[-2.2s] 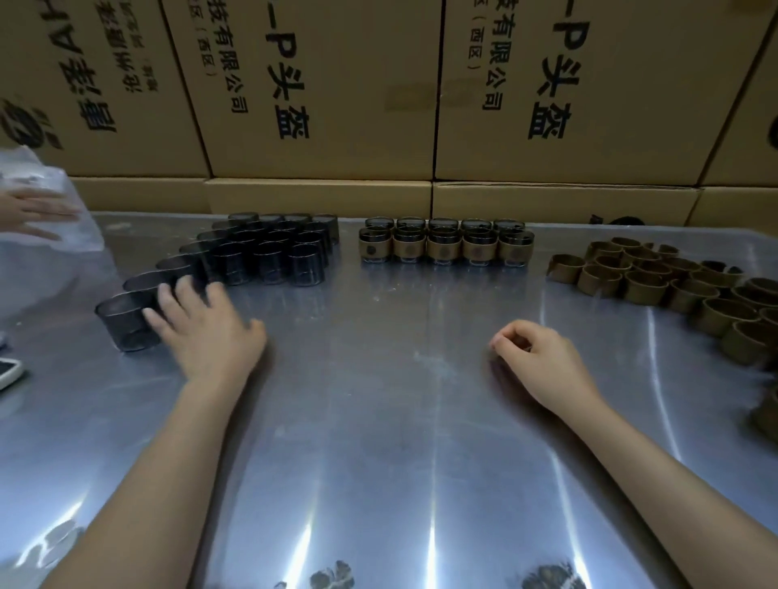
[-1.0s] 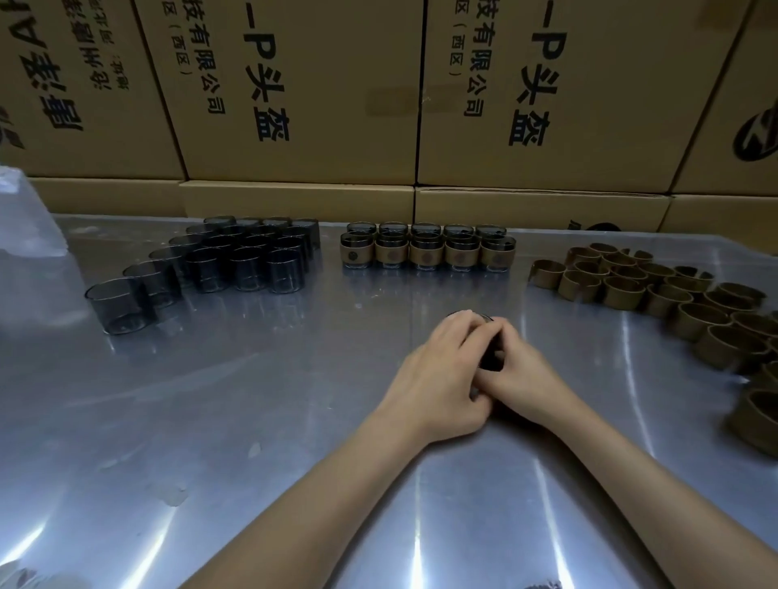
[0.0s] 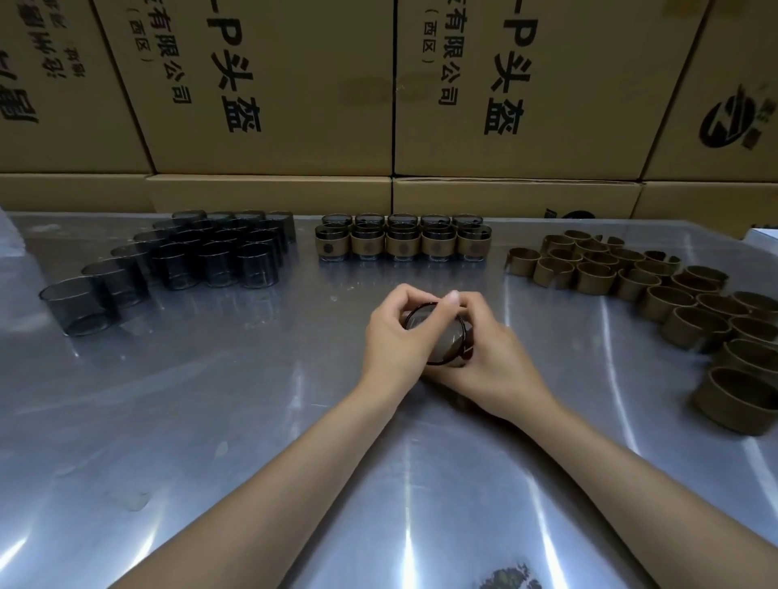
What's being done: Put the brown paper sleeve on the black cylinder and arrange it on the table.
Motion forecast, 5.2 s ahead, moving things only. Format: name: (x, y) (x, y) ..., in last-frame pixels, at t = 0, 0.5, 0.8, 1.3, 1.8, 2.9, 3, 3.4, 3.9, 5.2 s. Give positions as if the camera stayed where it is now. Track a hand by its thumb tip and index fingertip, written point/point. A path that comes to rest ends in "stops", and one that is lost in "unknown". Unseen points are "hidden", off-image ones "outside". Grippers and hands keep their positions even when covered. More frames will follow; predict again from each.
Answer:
black translucent cylinder: (439, 334) (459, 321) (453, 327) (446, 335) (433, 323) (450, 326) (457, 323) (472, 318) (447, 343) (449, 310)
left hand: (458, 296)/(445, 309) (442, 320)/(459, 295) (469, 348)/(452, 301) (428, 287)/(429, 305) (410, 311)/(420, 314) (483, 327)/(448, 310) (482, 333)/(454, 308) (447, 311)/(467, 294) (452, 295)/(437, 319) (437, 316)/(434, 277)
right hand: (413, 364)/(437, 305) (427, 359)/(451, 307) (424, 358)/(450, 306) (411, 365)/(435, 304) (409, 345)/(431, 302) (419, 361)/(431, 295) (430, 356)/(439, 293) (437, 354)/(449, 288) (428, 378)/(418, 297) (462, 298)/(451, 281)

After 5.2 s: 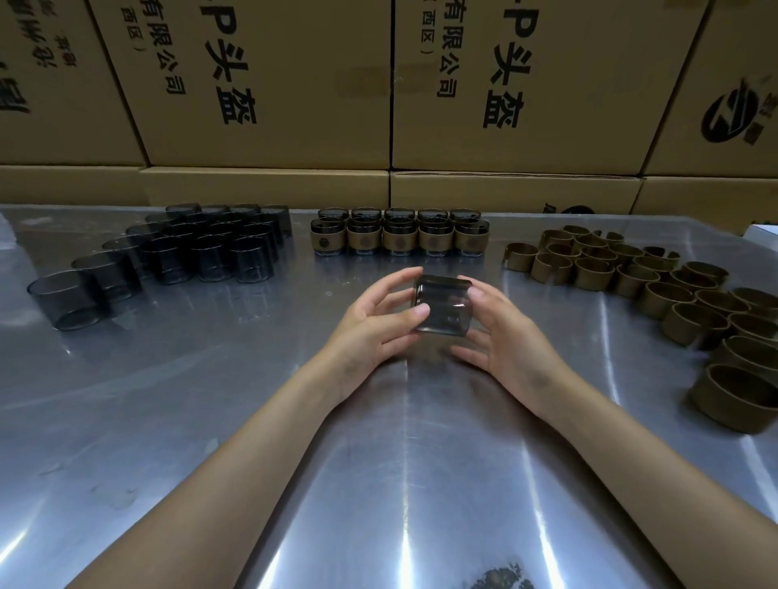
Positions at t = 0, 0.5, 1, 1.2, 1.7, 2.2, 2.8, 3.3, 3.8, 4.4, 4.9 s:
black translucent cylinder: (442, 305) (443, 309) (446, 328) (446, 328) (457, 336) (457, 336) (457, 336) (457, 336) (457, 336) (450, 336) (457, 327)
brown paper sleeve: (734, 397) (734, 397) (734, 397) (734, 397) (734, 397) (614, 343) (531, 309) (497, 306) (465, 293) (456, 307) (456, 293)
left hand: (432, 311)/(429, 271) (433, 281)/(438, 302) (446, 341)/(435, 299) (451, 348)/(438, 291) (412, 285)/(434, 297) (409, 284)/(433, 300) (415, 288)/(431, 295) (507, 344)/(487, 283) (437, 287)/(455, 287) (463, 306)/(447, 289) (444, 287)/(462, 302)
right hand: (457, 293)/(446, 276) (451, 319)/(459, 284) (421, 360)/(444, 300) (415, 359)/(453, 289) (553, 321)/(580, 284) (516, 329)/(524, 315) (490, 304)/(506, 281) (497, 275)/(478, 265) (487, 277)/(457, 289) (470, 291)/(447, 290) (476, 285)/(434, 294)

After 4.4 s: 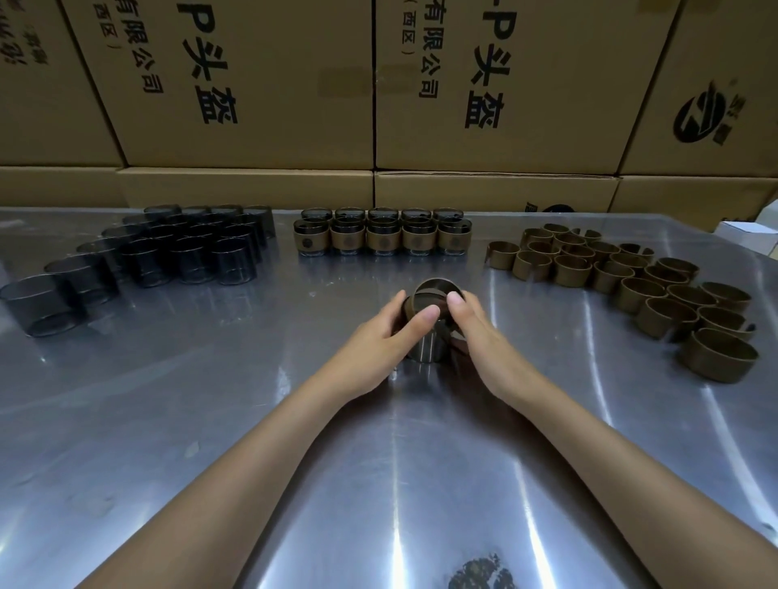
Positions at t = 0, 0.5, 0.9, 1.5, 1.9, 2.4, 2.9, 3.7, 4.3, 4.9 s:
black translucent cylinder: (429, 334) (435, 325) (442, 315) (450, 313) (457, 316) (451, 337) (453, 359) (455, 301) (462, 252) (462, 250)
brown paper sleeve: (434, 305) (434, 292) (442, 282) (450, 298) (457, 312) (450, 315) (453, 350) (455, 310) (462, 257) (461, 253)
left hand: (443, 304)/(429, 287) (424, 286)/(443, 301) (414, 272)/(437, 283) (433, 294)/(446, 304) (442, 311)/(464, 310) (421, 279)/(447, 312) (411, 278)/(420, 343) (471, 323)/(437, 271) (477, 262)/(442, 239) (476, 253)/(442, 239)
right hand: (450, 290)/(428, 288) (455, 283)/(417, 293) (466, 275)/(429, 283) (465, 286)/(446, 275) (491, 311)/(436, 306) (478, 273)/(421, 309) (474, 266)/(476, 333) (494, 284)/(480, 291) (468, 298)/(458, 306) (462, 302)/(454, 308)

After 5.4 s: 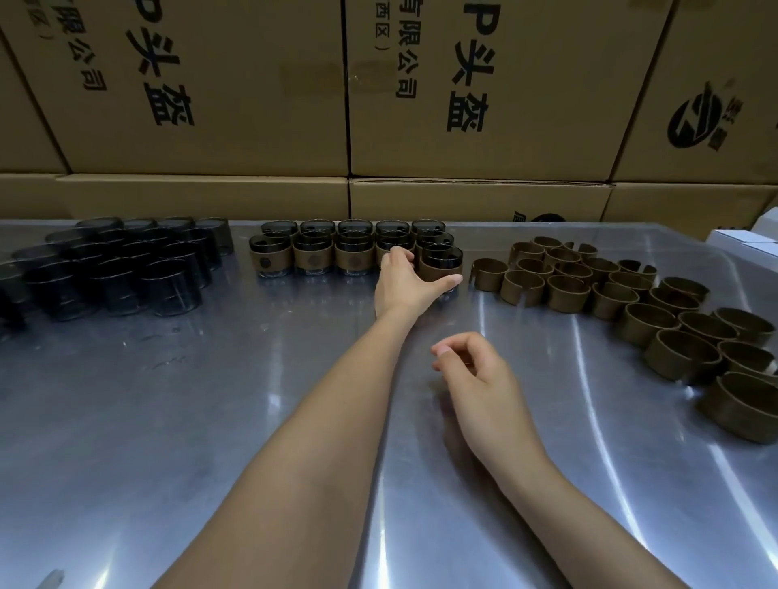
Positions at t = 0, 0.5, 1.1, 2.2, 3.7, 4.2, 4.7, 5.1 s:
black translucent cylinder: (171, 287) (171, 287) (170, 267) (406, 358) (389, 384) (396, 359) stops
left hand: (456, 272)/(411, 256) (331, 368)/(323, 347) (190, 297)/(171, 270) (442, 383)/(411, 326) (400, 331)/(385, 349) (364, 336)/(385, 325) (361, 352)/(393, 327) (371, 319)/(401, 325)
right hand: (442, 342)/(431, 351) (435, 352)/(424, 360) (433, 356)/(419, 364) (382, 399)/(394, 334) (342, 430)/(379, 350) (358, 417)/(399, 326) (370, 399)/(391, 334) (365, 411)/(390, 323)

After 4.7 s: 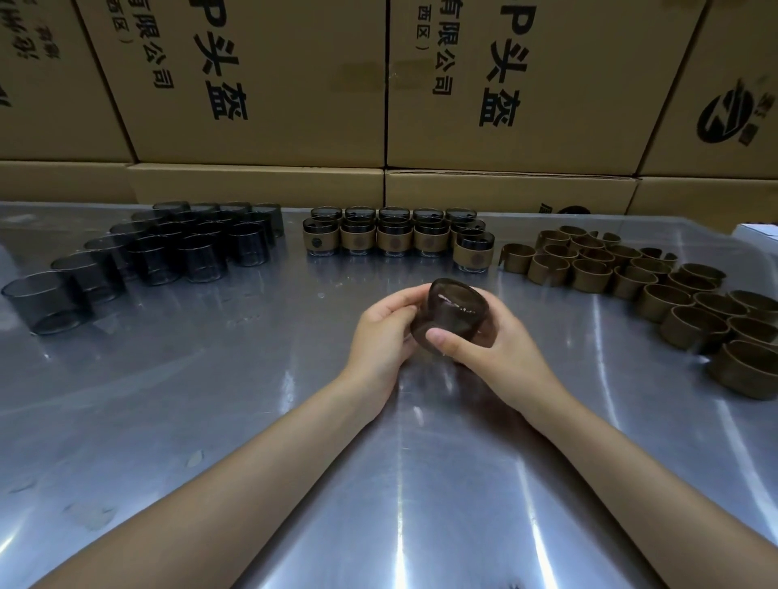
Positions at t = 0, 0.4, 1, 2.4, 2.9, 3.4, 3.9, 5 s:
left hand: (413, 311)/(440, 291) (428, 278)/(449, 288) (476, 319)/(438, 294) (471, 319)/(453, 283) (442, 295)/(431, 278) (435, 314)/(434, 277) (444, 290)/(446, 286) (444, 324)/(441, 283)
right hand: (427, 341)/(442, 293) (419, 354)/(442, 284) (420, 362)/(433, 288) (431, 342)/(450, 285) (459, 311)/(456, 283) (480, 287)/(454, 278) (468, 331)/(461, 275) (439, 354)/(466, 305)

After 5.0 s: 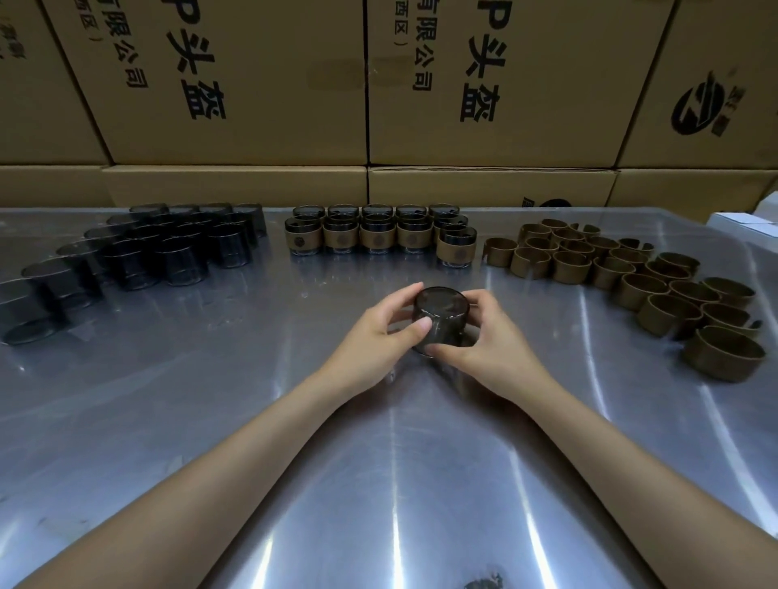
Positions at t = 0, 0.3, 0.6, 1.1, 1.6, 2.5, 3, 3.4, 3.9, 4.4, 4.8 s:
black translucent cylinder: (440, 319) (437, 321) (437, 324) (437, 324) (437, 324) (437, 324) (436, 328) (440, 325) (451, 319) (456, 314) (444, 308)
brown paper sleeve: (667, 316) (667, 316) (680, 317) (534, 270) (432, 267) (440, 297) (440, 298) (441, 304) (446, 285) (453, 290) (442, 294)
left hand: (427, 319)/(423, 279) (417, 297)/(420, 276) (412, 296)/(423, 282) (416, 294)/(426, 282) (431, 290)/(429, 284) (429, 296)/(429, 285) (438, 302)/(440, 295) (444, 301)/(434, 301) (426, 279)/(441, 300) (440, 284)/(473, 302) (427, 285)/(445, 290)
right hand: (422, 350)/(449, 300) (496, 299)/(501, 262) (602, 315)/(602, 294) (526, 287)/(520, 269) (431, 310)/(430, 284) (458, 287)/(448, 295) (452, 288)/(428, 283) (458, 284)/(433, 289) (474, 269)/(440, 286) (474, 276)/(450, 273) (459, 274)/(427, 282)

